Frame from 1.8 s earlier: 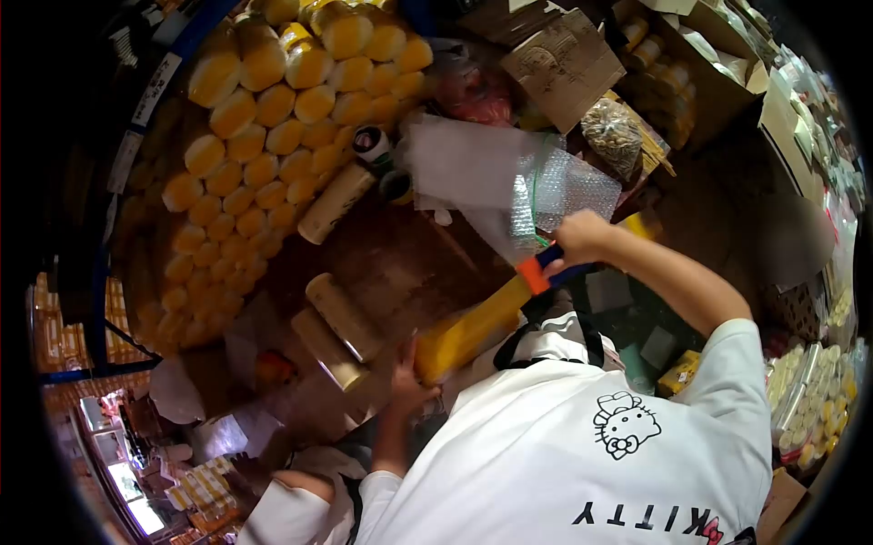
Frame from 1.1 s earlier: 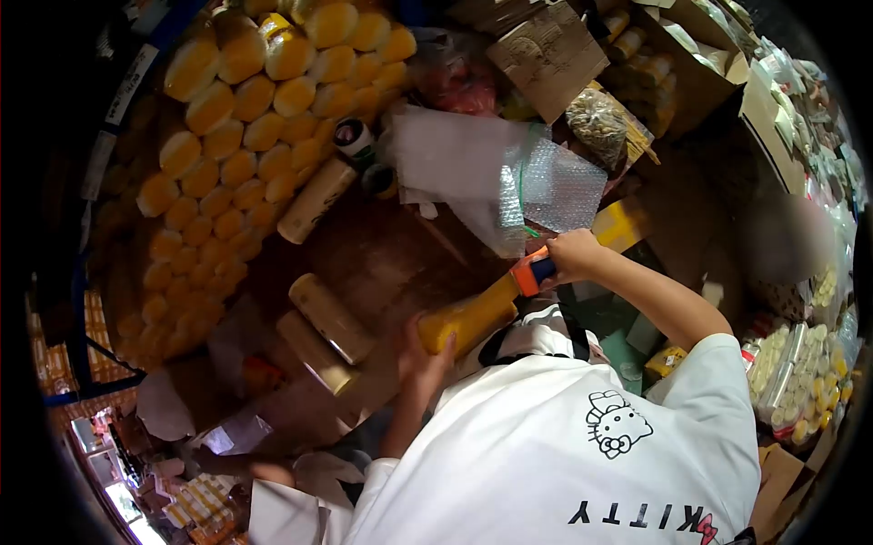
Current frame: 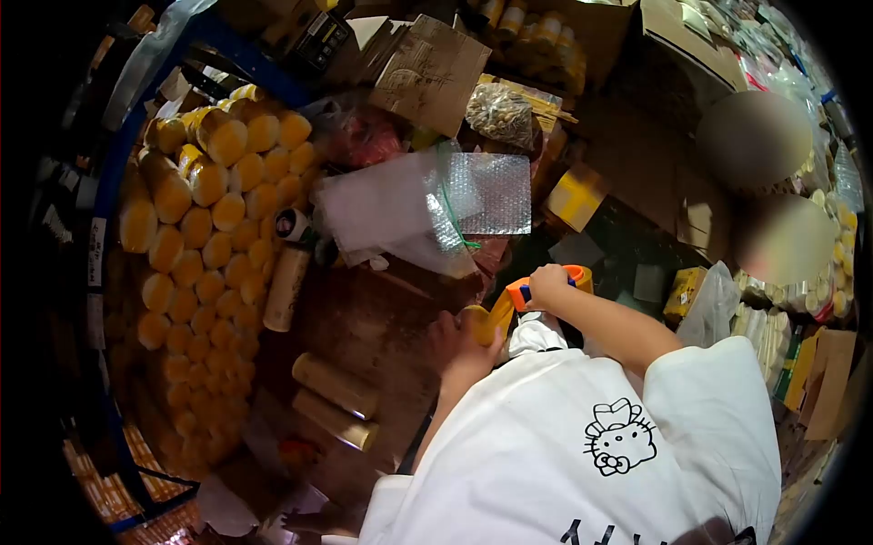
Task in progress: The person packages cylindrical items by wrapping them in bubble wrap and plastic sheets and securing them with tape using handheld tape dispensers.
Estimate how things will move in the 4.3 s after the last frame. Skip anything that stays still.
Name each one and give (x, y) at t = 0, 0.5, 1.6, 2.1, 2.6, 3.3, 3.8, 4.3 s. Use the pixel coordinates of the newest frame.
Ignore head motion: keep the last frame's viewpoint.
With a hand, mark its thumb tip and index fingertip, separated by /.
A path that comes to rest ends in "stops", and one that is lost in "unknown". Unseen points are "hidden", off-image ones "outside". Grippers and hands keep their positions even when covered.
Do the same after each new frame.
yellow taped cylindrical package: (486, 324) (497, 329) (448, 346) (447, 347) (460, 345) (469, 336) (466, 343) (462, 344)
orange and blue tape dispenser: (548, 286) (568, 300) (414, 288) stops
left hand: (493, 331)/(464, 313) (500, 338)/(476, 321) (425, 357)/(422, 347) (421, 361)/(417, 351) (442, 359)/(435, 344) (439, 354)/(434, 340) (444, 355)/(440, 342) (435, 360)/(432, 346)
right hand: (526, 313)/(541, 289) (537, 303)/(545, 279) (456, 294)/(451, 287) (488, 325)/(479, 344) (484, 319)/(481, 334) (507, 300)/(504, 299) (506, 306)/(490, 318) (497, 304)/(491, 332)

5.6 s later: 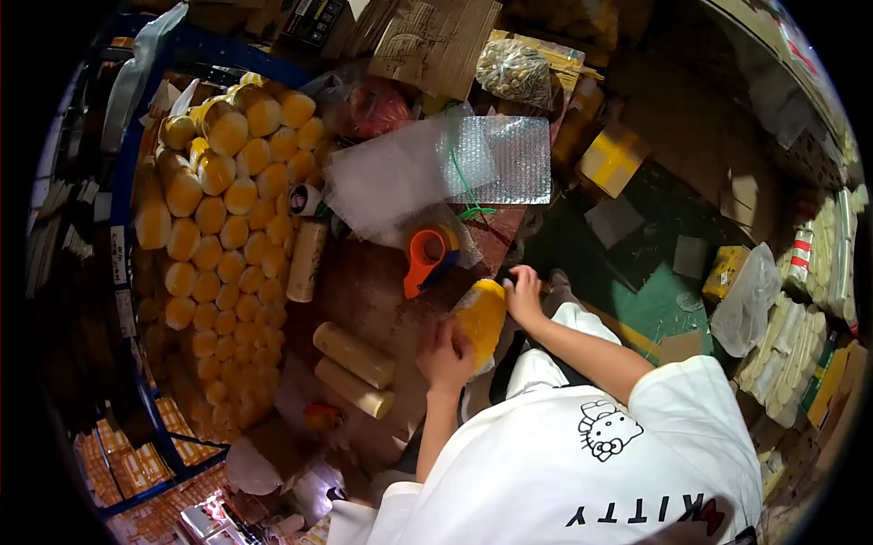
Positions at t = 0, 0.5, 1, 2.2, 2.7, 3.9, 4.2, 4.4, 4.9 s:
yellow taped cylindrical package: (477, 323) (459, 329) (443, 325) (433, 286) (215, 155) (189, 142) stops
left hand: (460, 333)/(454, 321) (427, 330)/(427, 319) (378, 329)/(390, 318) (303, 311)/(270, 268) (339, 325)/(340, 312) (344, 297)/(347, 288) (396, 321)/(394, 311) (431, 329)/(430, 318) (527, 309)/(519, 288)
right hand: (503, 283)/(510, 276) (472, 301)/(460, 288) (430, 360)/(414, 315) (437, 289)/(413, 265) (170, 147)/(177, 169) (173, 146)/(172, 134) (285, 231)/(278, 211) (398, 284)/(380, 272) (539, 276)/(527, 257)

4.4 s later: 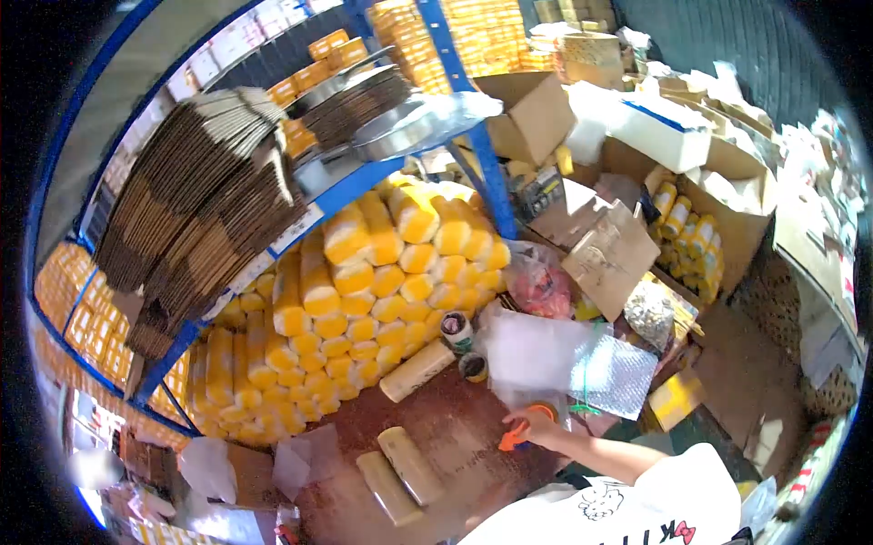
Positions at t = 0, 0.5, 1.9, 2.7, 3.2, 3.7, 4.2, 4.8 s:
bubble wrap bag: hidden hidden (575, 364) (557, 305) (605, 393) (645, 440) (648, 431) (671, 441)
beige cylinder with green lettering: (409, 466) (409, 466) (408, 461) (462, 467) (470, 467) stops
left hand: (509, 478)/(509, 470) (599, 486)/(600, 470) (417, 451)/(380, 455) (466, 464)/(431, 464) (567, 439)/(584, 432) (620, 443)/(624, 438) (591, 444)/(595, 442) (605, 435)/(627, 416)
right hand: (516, 434)/(508, 419) (620, 465)/(617, 449) (574, 403)/(587, 398) (590, 349)/(588, 349) (654, 384)/(645, 380) (688, 426)/(673, 421) (699, 435)/(696, 422) (612, 471)/(622, 458)

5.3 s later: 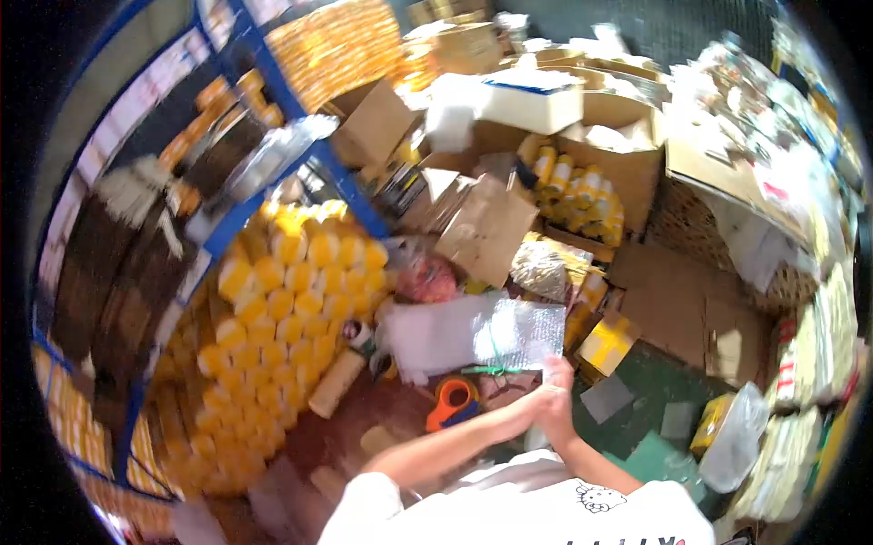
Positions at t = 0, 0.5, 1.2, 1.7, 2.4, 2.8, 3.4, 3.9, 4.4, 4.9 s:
bubble wrap bag: hidden hidden (703, 229) (621, 328) (565, 335) (539, 387) (517, 427) (428, 452) (300, 437) (337, 448)
left hand: (555, 402)/(564, 373) (761, 361)/(767, 332) (761, 350)/(761, 332) (589, 378)/(584, 344) (533, 381)/(530, 384) (547, 421)/(540, 415) (524, 441)/(520, 425) (363, 457)/(360, 456) (323, 465)/(320, 463) (365, 463)/(367, 460)
right hand: (531, 392)/(548, 364) (741, 287)/(727, 259) (771, 310)/(749, 270) (608, 336)/(596, 296) (572, 401)/(566, 370) (564, 413)/(561, 385) (560, 417)/(548, 400) (505, 442)/(496, 438) (401, 485)/(399, 453) (403, 474)/(408, 435)

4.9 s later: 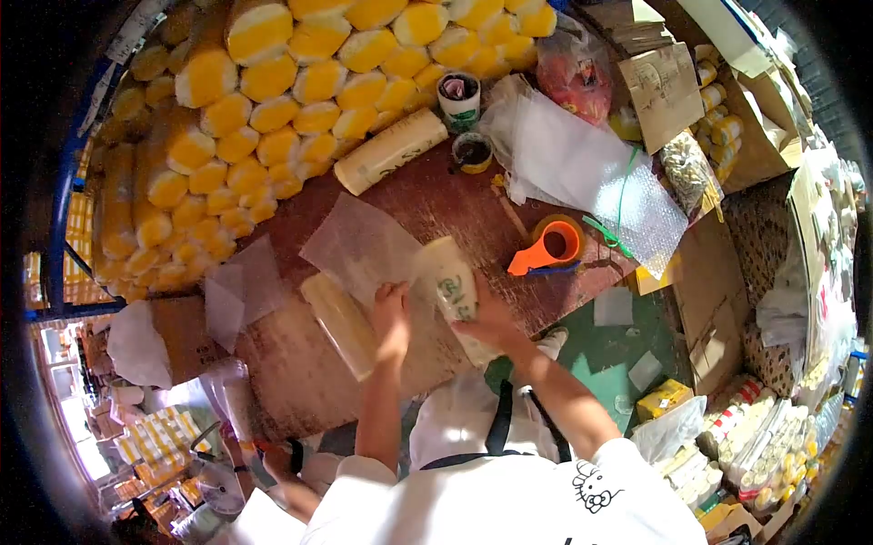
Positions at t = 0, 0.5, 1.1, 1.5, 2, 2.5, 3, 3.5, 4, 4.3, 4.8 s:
bubble wrap bag: (366, 256) (416, 266) (444, 275) (481, 273) (533, 275) (698, 314) (716, 335) (725, 364) (732, 372) (723, 358) (654, 340)
beige cylinder with green lettering: (457, 297) (521, 343) (513, 348) (514, 331) (550, 369) (686, 396) (722, 395) (747, 382) (756, 387) (748, 371) (684, 343)
left hand: (403, 292)/(404, 286) (467, 305)/(467, 299) (491, 341)/(492, 333) (506, 358)/(509, 350) (474, 300)/(502, 292) (627, 392)/(633, 369) (655, 396)/(664, 375) (743, 329)/(725, 316) (732, 358)/(718, 329) (716, 320)/(716, 323) (623, 293)/(651, 304)
right hand: (458, 328)/(482, 271) (538, 386)/(546, 324) (537, 380)/(538, 316) (534, 374)/(545, 307) (545, 401)/(569, 343) (724, 392)/(705, 362) (726, 388)/(712, 357) (716, 405)/(725, 380) (747, 396)/(733, 393) (736, 384)/(728, 393) (680, 362)/(684, 372)

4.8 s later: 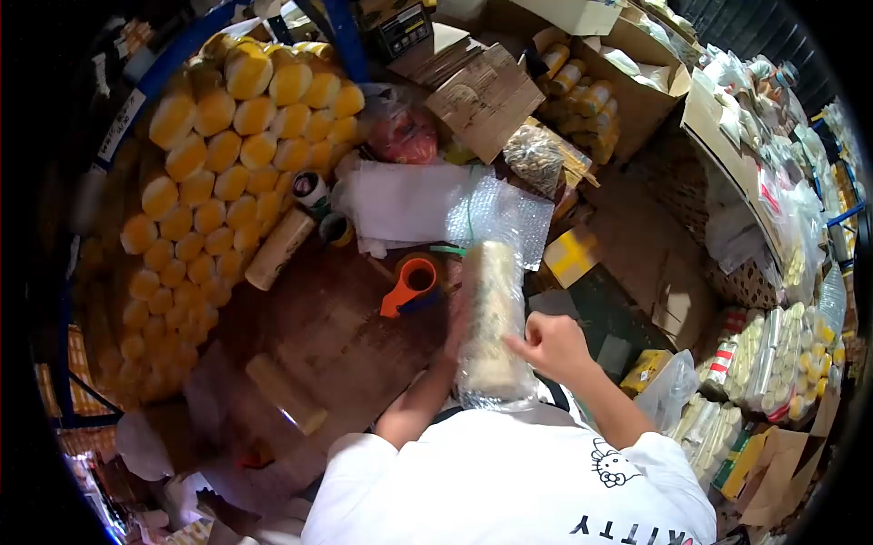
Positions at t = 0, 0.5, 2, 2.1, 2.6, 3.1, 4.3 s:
bubble wrap bag: (492, 327) (420, 322) (424, 351) (423, 358) (418, 356) (400, 357) (399, 347)
beige cylinder with green lettering: (491, 320) (415, 301) (423, 338) (421, 342) (410, 363) (398, 359) (405, 344)
left hand: (452, 298)/(495, 297) (387, 293)/(423, 282) (393, 322)/(426, 310) (394, 321)/(426, 311) (402, 385)/(396, 355) (394, 359)/(396, 350) (411, 357)/(403, 323)
right hand: (510, 338)/(535, 346) (441, 376)/(487, 372) (441, 359)/(408, 357) (436, 359)/(420, 357) (426, 365)/(418, 361) (401, 359)/(381, 353) (429, 335)/(426, 331)

